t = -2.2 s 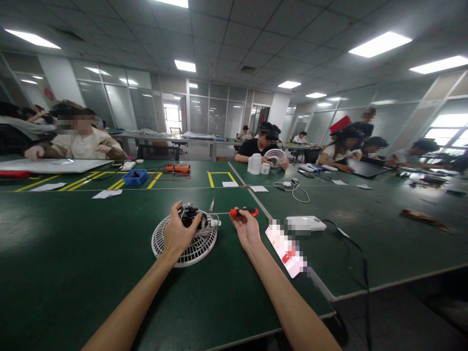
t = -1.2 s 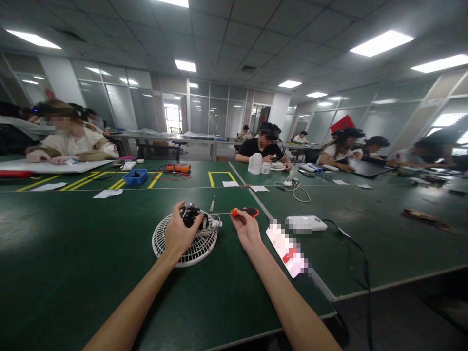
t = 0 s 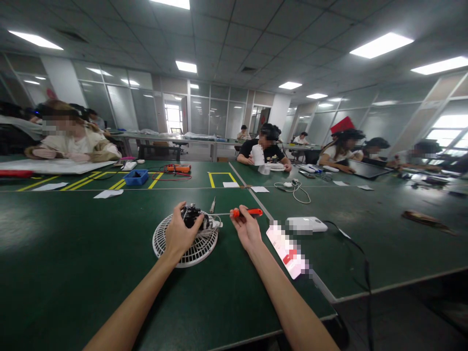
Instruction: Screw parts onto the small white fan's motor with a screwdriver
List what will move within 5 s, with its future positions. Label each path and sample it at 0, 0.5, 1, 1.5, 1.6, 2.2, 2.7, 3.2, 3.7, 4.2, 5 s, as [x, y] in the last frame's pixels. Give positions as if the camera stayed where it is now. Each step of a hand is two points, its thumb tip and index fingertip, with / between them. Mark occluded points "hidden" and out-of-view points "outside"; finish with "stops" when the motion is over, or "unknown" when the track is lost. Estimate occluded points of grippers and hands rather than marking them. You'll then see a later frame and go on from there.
right hand: [238, 206]/[243, 208] [236, 208]/[244, 210] [235, 208]/[243, 210] [234, 208]/[241, 210] [236, 207]/[241, 209] [238, 207]/[242, 209] [245, 203]/[243, 209] [249, 203]/[246, 208] [245, 202]/[245, 210] [239, 206]/[245, 211] [239, 210]/[247, 211]

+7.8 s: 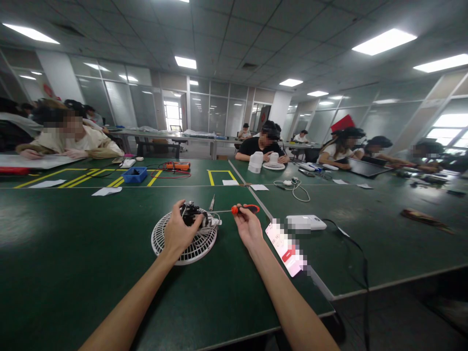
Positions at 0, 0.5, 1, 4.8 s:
small white fan with black motor: [185, 232] [185, 232] [186, 232] [29, 260]
orange and black screwdriver: [238, 210] [239, 210] [239, 212] [226, 224]
left hand: [200, 214]/[184, 200] [200, 214]/[184, 200] [200, 214]/[184, 200] [106, 212]/[99, 217]
right hand: [238, 206]/[246, 207] [239, 208]/[246, 207] [239, 202]/[245, 209] [224, 225]/[221, 214]

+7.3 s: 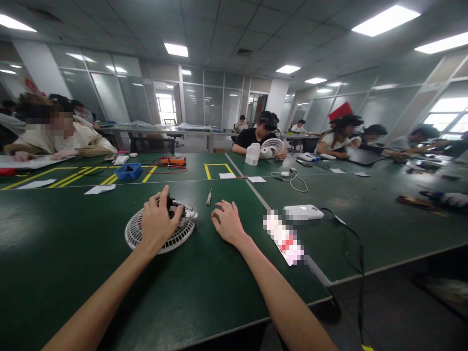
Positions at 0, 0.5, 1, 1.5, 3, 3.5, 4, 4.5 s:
small white fan with black motor: [162, 224] [184, 227] stops
orange and black screwdriver: hidden hidden [238, 233] [238, 233] [226, 215] [232, 206] stops
left hand: [180, 205]/[166, 187] [200, 221]/[197, 200] [199, 224]/[205, 218] [199, 224]/[203, 221] [191, 218]/[193, 214] stops
right hand: [215, 217]/[212, 218] [221, 207]/[218, 209] [206, 220]/[201, 220] [205, 220]/[200, 222] [222, 205]/[226, 204] [233, 198]/[240, 202] stops

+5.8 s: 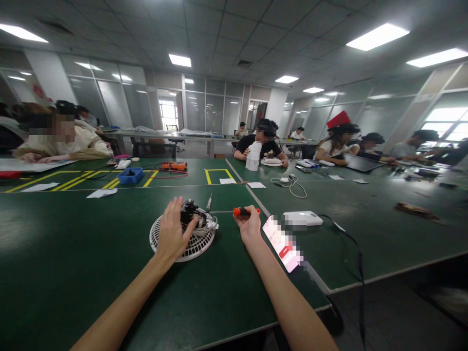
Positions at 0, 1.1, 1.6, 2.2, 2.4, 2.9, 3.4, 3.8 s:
right hand: [245, 208]/[247, 208] [237, 203]/[245, 209] [238, 204]/[245, 209] [235, 202]/[243, 210] [239, 205]/[242, 209] [238, 203]/[243, 208] [238, 204]/[243, 207] [235, 206]/[241, 208]

